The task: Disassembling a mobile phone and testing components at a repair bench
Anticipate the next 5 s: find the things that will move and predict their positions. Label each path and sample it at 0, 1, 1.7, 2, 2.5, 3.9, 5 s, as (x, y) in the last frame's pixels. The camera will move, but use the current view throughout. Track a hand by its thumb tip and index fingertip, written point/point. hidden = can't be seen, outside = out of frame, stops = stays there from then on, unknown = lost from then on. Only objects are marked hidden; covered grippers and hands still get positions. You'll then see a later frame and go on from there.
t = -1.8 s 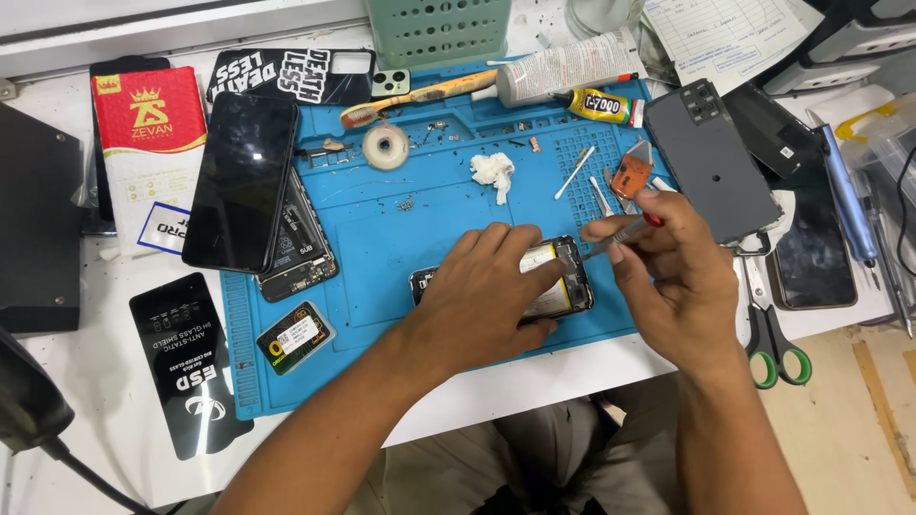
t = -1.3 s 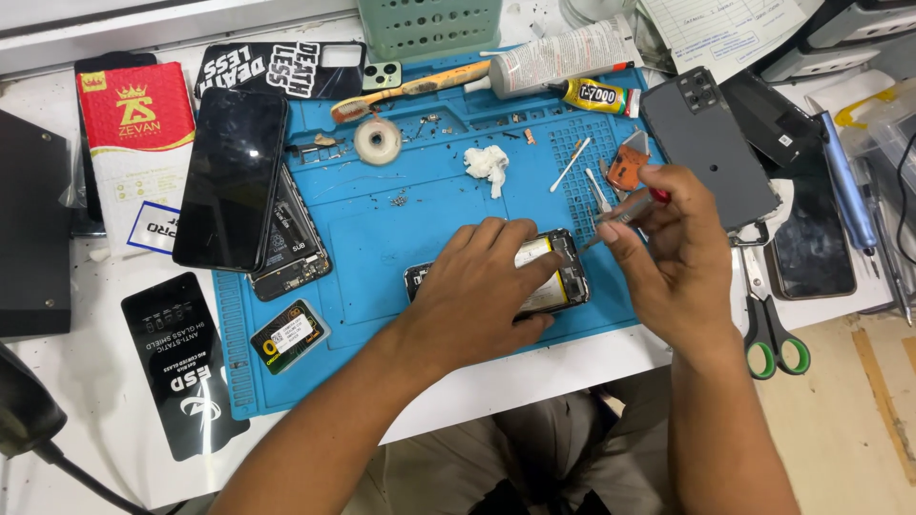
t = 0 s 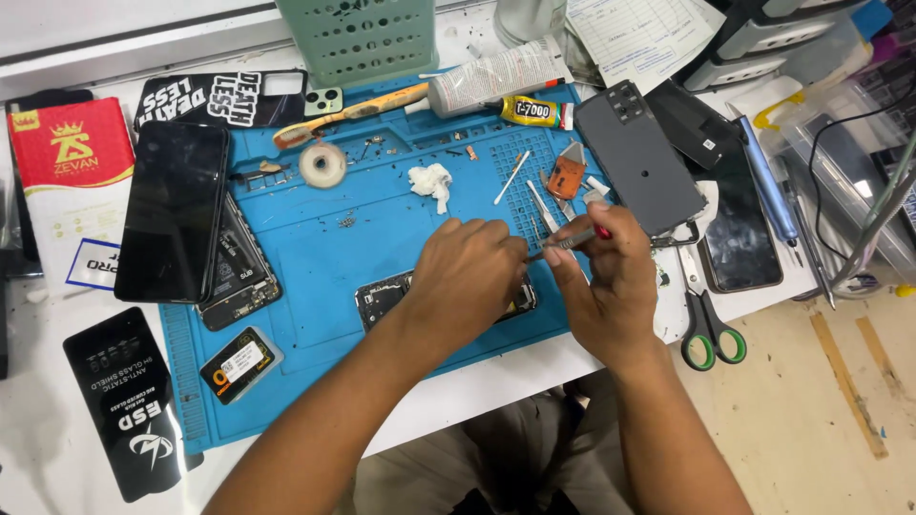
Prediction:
precision screwdriver with red cap: (570, 242) (615, 238) (612, 242) (613, 242) (616, 244) (604, 246) (552, 228)
left hand: (506, 266)/(497, 277) (402, 182)/(384, 208) (427, 227)/(436, 244) (450, 239)/(450, 218) (472, 261)/(430, 149) (486, 236)/(462, 193) (492, 298)/(483, 238)
right hand: (557, 255)/(597, 203) (601, 241)/(672, 198) (598, 241)/(667, 198) (600, 243)/(665, 198) (600, 242)/(665, 205) (593, 246)/(657, 206) (547, 231)/(597, 186)

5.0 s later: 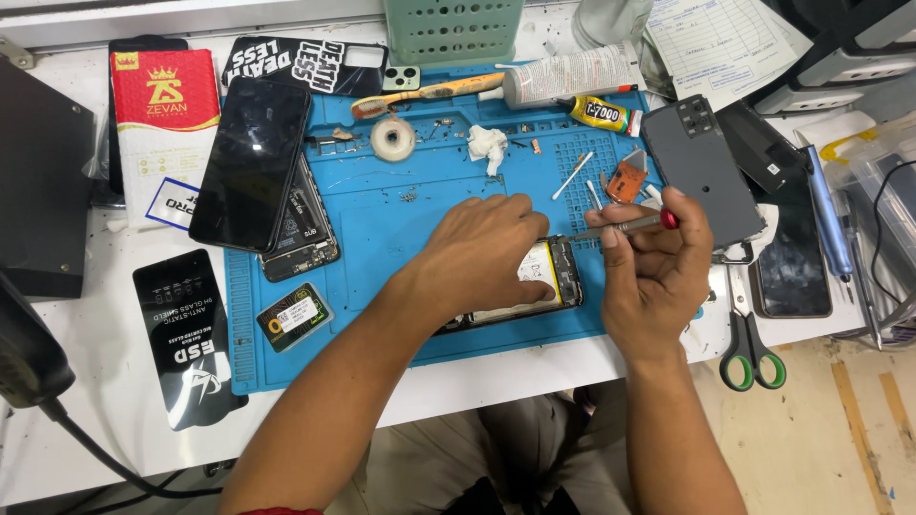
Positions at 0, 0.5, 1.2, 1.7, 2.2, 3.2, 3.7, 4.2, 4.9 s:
precision screwdriver with red cap: (618, 227) (622, 225) (598, 206) (604, 209) (613, 210) (649, 203) (662, 203) stops
left hand: (542, 290)/(540, 230) (542, 290)/(543, 229) (541, 291)/(540, 231) (546, 288)/(543, 234) (555, 253)/(546, 245) (561, 239)/(548, 246) (540, 233)/(542, 236) (492, 204)/(498, 196) (503, 210)/(498, 199)
right hand: (611, 230)/(674, 191) (610, 229)/(669, 190) (577, 228)/(619, 157) (596, 223)/(632, 161) (595, 222)/(630, 164) (638, 211)/(714, 158) (647, 207)/(741, 161) (651, 206)/(743, 163) (656, 202)/(733, 163)

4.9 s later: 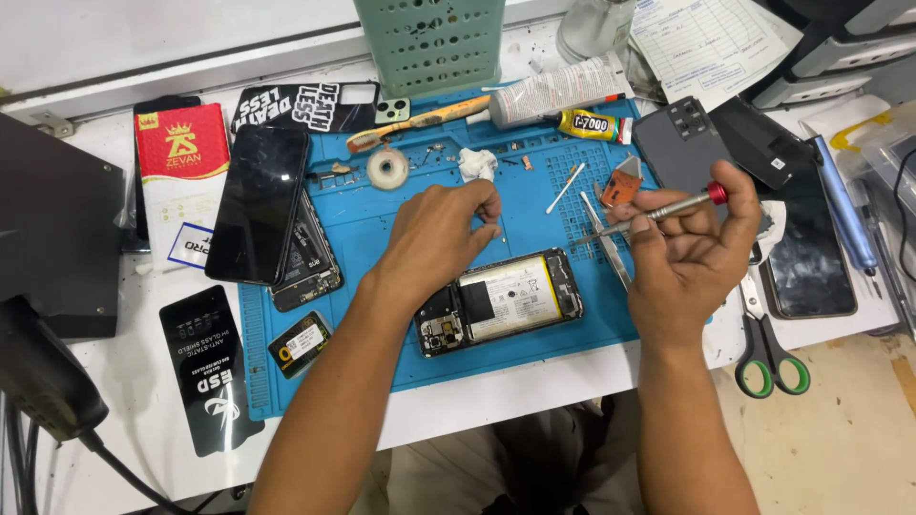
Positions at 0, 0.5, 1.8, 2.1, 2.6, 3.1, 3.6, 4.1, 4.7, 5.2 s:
precision screwdriver with red cap: (651, 216) (630, 220) (619, 216) (616, 218) (607, 220) (598, 225) (600, 228) (596, 231) (598, 234) (610, 226)
left hand: (497, 230)/(491, 220) (511, 223)/(501, 221) (453, 296)/(480, 315) (476, 373)/(509, 393) (548, 228)/(532, 274) (536, 251)/(529, 255) (534, 258)/(535, 254) (537, 264)/(534, 260) (534, 261)/(530, 263) (537, 261)/(541, 253)
right hand: (645, 214)/(717, 170) (623, 221)/(683, 174) (589, 219)/(656, 173) (589, 219)/(652, 175) (582, 238)/(622, 189) (598, 232)/(626, 183) (592, 234)/(629, 181) (586, 235)/(625, 188) (593, 242)/(639, 188) (599, 238)/(655, 182)

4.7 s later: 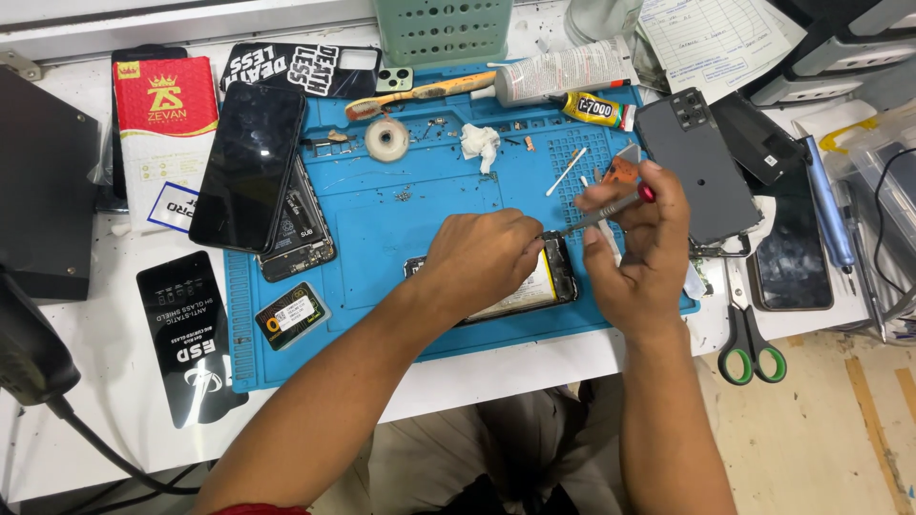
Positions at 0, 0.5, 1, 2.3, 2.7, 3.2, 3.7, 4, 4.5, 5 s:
precision screwdriver with red cap: (603, 215) (614, 207) (622, 209) (608, 244) (610, 244) (614, 244) (616, 246) (615, 246) (635, 251) (626, 261)
left hand: (534, 241)/(530, 243) (537, 240)/(541, 233) (551, 238)/(552, 232) (481, 198)/(477, 208) (483, 203)/(479, 218) (540, 259)/(539, 264) (551, 268)/(542, 276) (557, 271)/(543, 285) (566, 272)/(556, 277) (527, 228)/(511, 234)
right hand: (596, 222)/(647, 169) (601, 219)/(662, 165) (610, 221)/(681, 166) (589, 250)/(631, 197) (600, 248)/(634, 197) (608, 253)/(641, 201) (608, 255)/(645, 201) (609, 259)/(643, 202) (629, 263)/(686, 201) (619, 273)/(654, 210)

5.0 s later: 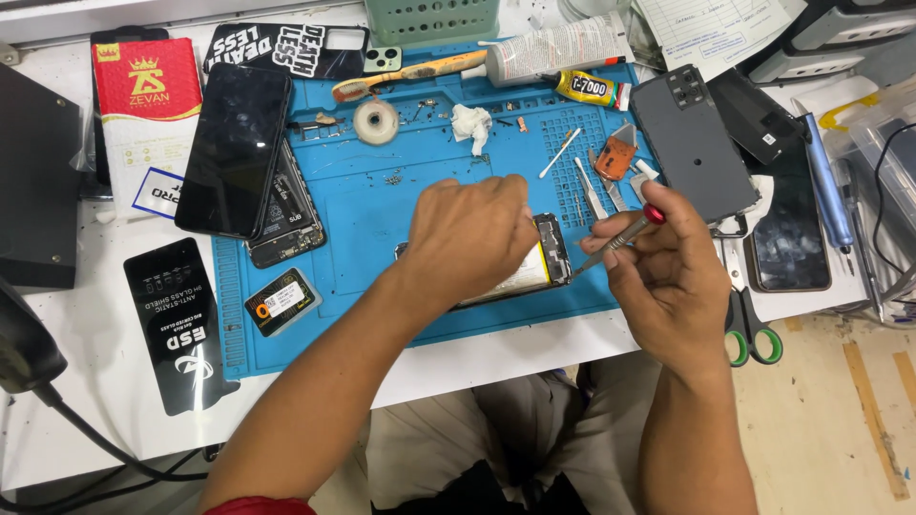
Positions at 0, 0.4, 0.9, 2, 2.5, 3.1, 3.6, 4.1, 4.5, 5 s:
left hand: (519, 211)/(503, 218) (464, 177)/(465, 184) (476, 179)/(481, 185) (548, 280)/(553, 280) (552, 281)/(557, 277) (560, 278)/(552, 283) (486, 184)/(494, 188) (469, 184)/(479, 185) (473, 183)/(484, 183) (531, 256)/(547, 256)
right hand: (612, 255)/(647, 189) (600, 277)/(627, 218) (613, 264)/(633, 209) (601, 257)/(647, 201) (600, 260)/(642, 202) (618, 258)/(679, 197) (595, 266)/(638, 204) (587, 263)/(621, 213) (593, 268)/(621, 211) (599, 270)/(632, 206)

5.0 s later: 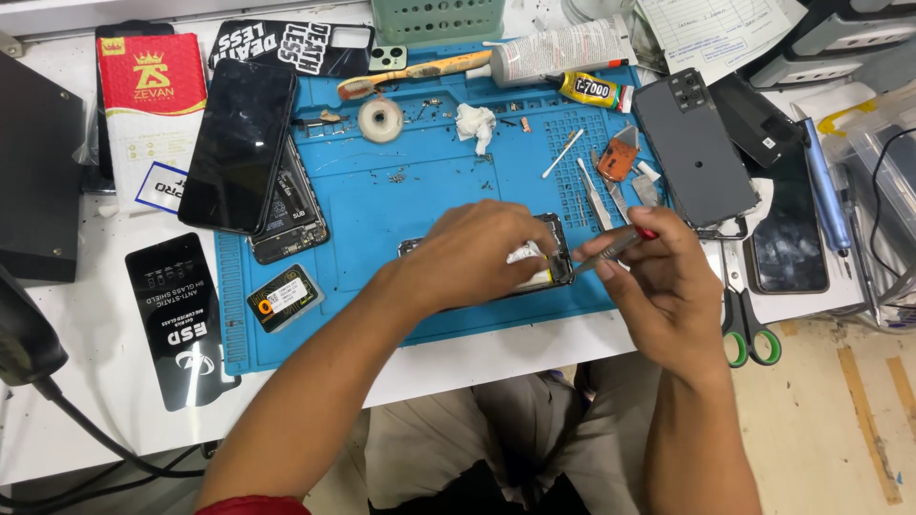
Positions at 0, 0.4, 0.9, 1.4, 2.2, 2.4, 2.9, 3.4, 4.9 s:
precision screwdriver with red cap: (613, 252) (614, 250) (611, 258) (631, 254) (653, 244) (654, 245) (653, 249) (510, 271) (507, 271)
opened phone with exposed white battery: (487, 263) (487, 263) (487, 263) (487, 263) (487, 263) (487, 263) (487, 263) (485, 263) (517, 254)
left hand: (535, 257)/(550, 257) (541, 277)/(552, 278) (541, 279)/(549, 278) (546, 286)/(547, 290) (474, 176)/(475, 185) (493, 186)/(491, 187) (486, 181)/(491, 180) (408, 345)/(417, 250) (444, 318)/(449, 239)
right hand: (602, 271)/(636, 207) (591, 267)/(633, 204) (599, 275)/(637, 212) (623, 268)/(675, 211) (640, 258)/(708, 196) (643, 259)/(709, 197) (640, 261)/(708, 198) (505, 287)/(547, 228) (499, 285)/(516, 233)

